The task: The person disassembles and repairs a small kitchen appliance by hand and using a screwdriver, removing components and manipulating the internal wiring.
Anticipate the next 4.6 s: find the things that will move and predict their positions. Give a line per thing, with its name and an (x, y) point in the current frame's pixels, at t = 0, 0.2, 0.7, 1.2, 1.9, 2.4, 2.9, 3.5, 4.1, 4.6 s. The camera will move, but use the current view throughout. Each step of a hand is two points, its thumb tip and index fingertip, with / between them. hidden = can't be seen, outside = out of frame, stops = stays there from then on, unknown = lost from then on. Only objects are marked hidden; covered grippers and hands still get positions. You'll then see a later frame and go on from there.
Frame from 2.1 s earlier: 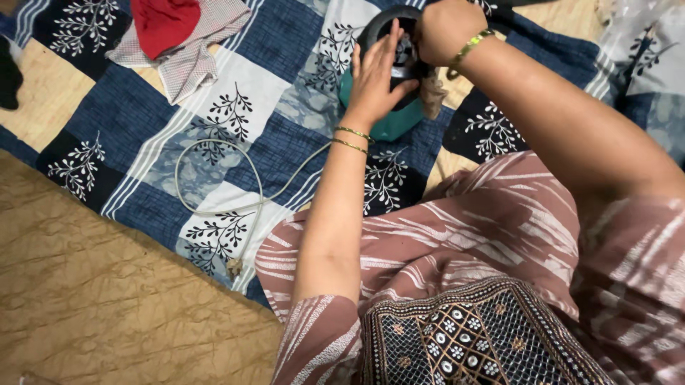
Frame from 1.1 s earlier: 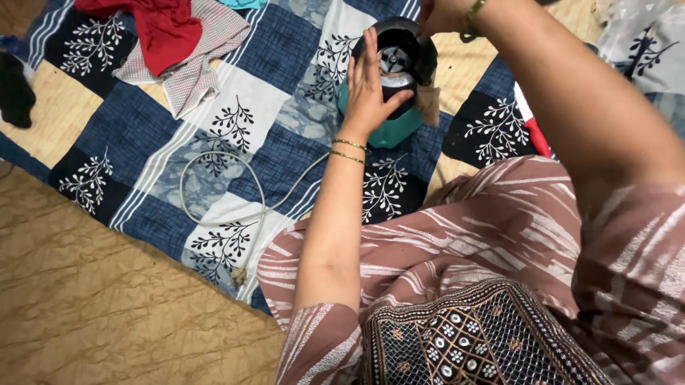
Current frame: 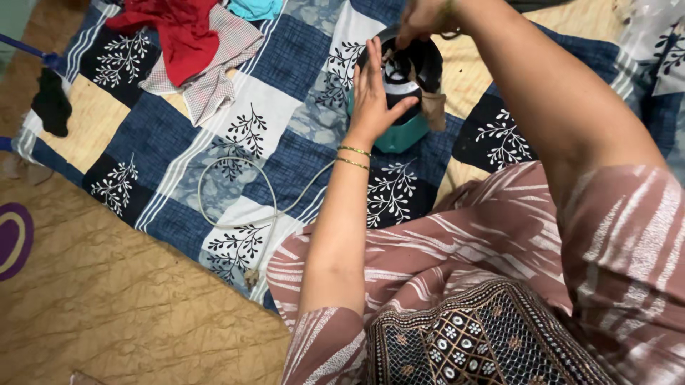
teal and black mixer grinder base: (396, 90) (398, 88) (399, 94) (399, 91) (400, 107) (400, 107) (400, 107) (393, 131) stops
red-handled screwdriver: hidden hidden (431, 56) (422, 89) (461, 149) (458, 158) (421, 154) (414, 146) (406, 157) (412, 154)
small beige rag: (433, 109) (433, 109) (433, 109) (433, 109) (412, 125) (396, 178) (346, 133) (360, 151) (366, 155) (366, 156)
left hand: (417, 100)/(367, 42) (417, 102)/(368, 42) (415, 103)/(367, 44) (413, 103)/(372, 43) (415, 131)/(387, 132) (388, 175)/(387, 169) (329, 113)/(314, 115) (344, 97)/(337, 100) (351, 96)/(344, 104) (353, 97)/(345, 106)
right hand: (401, 41)/(404, 36) (391, 59)/(394, 51) (441, 59)/(437, 51) (439, 115)/(441, 112) (452, 149)/(451, 140) (456, 162)/(456, 153) (422, 160)/(421, 144) (415, 159)/(411, 147) (410, 162)/(405, 151) (413, 160)/(411, 148)

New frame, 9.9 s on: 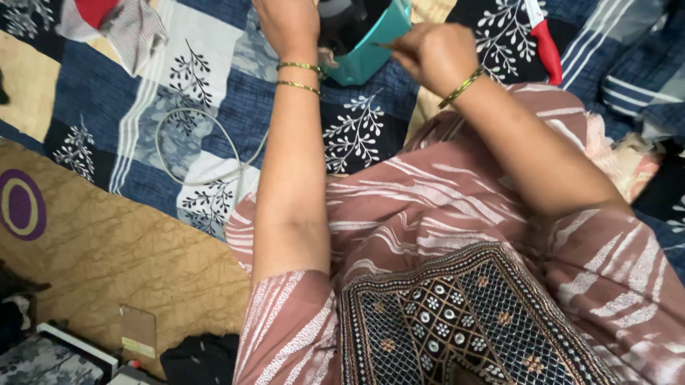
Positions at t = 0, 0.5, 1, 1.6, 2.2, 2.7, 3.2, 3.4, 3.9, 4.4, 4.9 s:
teal and black mixer grinder base: (349, 26) (350, 25) (350, 24) (326, 53) (317, 70) (316, 75) (321, 79) (322, 79) (325, 76) (321, 74) (319, 77)
red-handled screwdriver: (394, 48) hidden hidden (419, 63) (387, 84) (359, 31) (378, 52) (374, 56) (387, 81) (383, 61) (370, 43)
small beige rag: (325, 58) (327, 58) (329, 59) (277, 109) (251, 133) (251, 126) (252, 126) (253, 127) (255, 127) (250, 124) (250, 125)
right hand: (396, 57)/(395, 46) (407, 41)/(407, 42) (410, 40)/(412, 32) (421, 71)/(420, 60) (396, 105)/(385, 71) (358, 41)/(353, 29) (365, 65)/(361, 51) (359, 71)/(356, 55) (354, 83)/(366, 72) (357, 60)/(355, 67) (338, 54)/(351, 50)

